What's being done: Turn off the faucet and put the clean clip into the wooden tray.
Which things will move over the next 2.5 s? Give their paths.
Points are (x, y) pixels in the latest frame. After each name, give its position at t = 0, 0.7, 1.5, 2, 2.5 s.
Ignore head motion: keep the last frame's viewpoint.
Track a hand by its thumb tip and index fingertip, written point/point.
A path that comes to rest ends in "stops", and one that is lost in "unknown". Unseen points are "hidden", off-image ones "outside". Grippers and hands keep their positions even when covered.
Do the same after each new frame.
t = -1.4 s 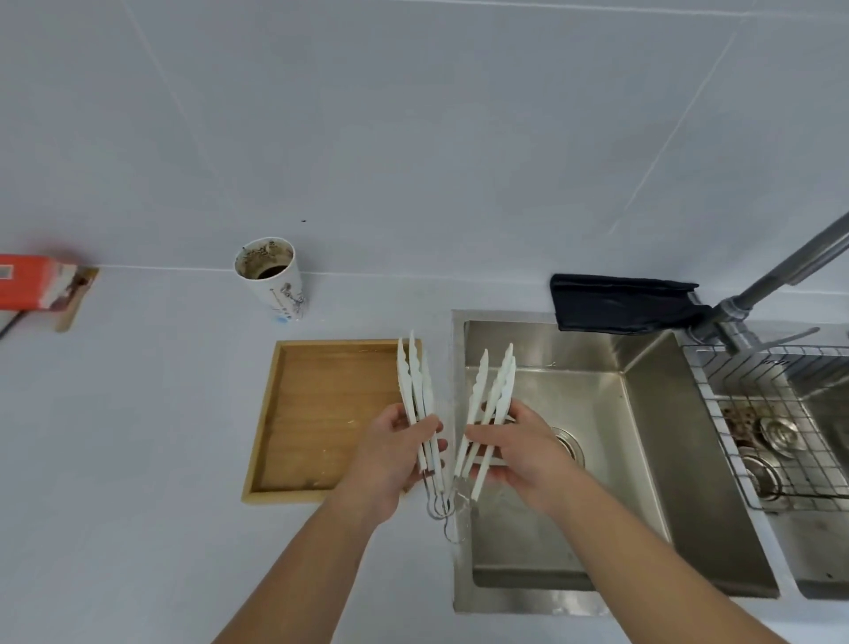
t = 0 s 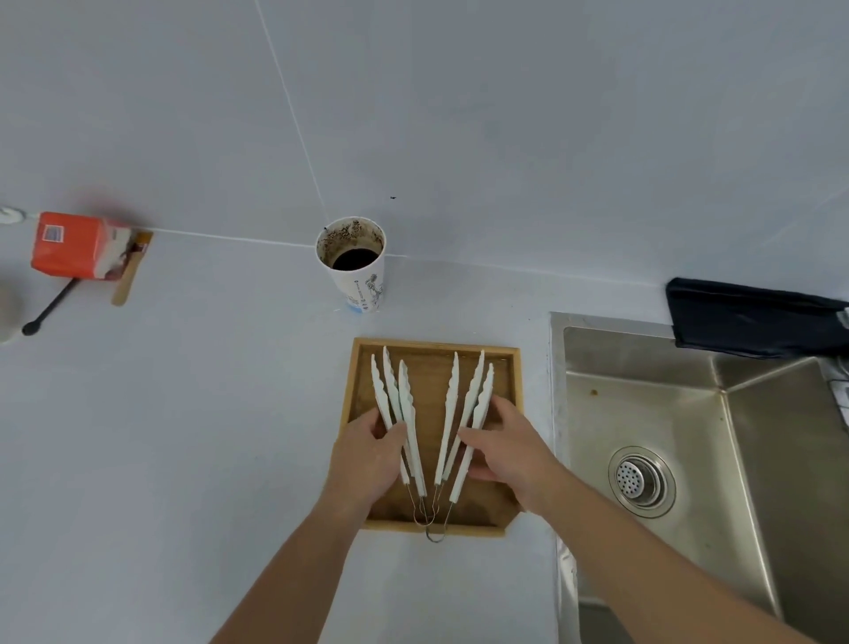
left hand: (403, 413)/(406, 405) (406, 427)/(385, 393) stops
right hand: (457, 431)/(470, 397) (455, 455)/(484, 386) (449, 450)/(464, 407) (456, 443)/(461, 404) (467, 447)/(463, 416)

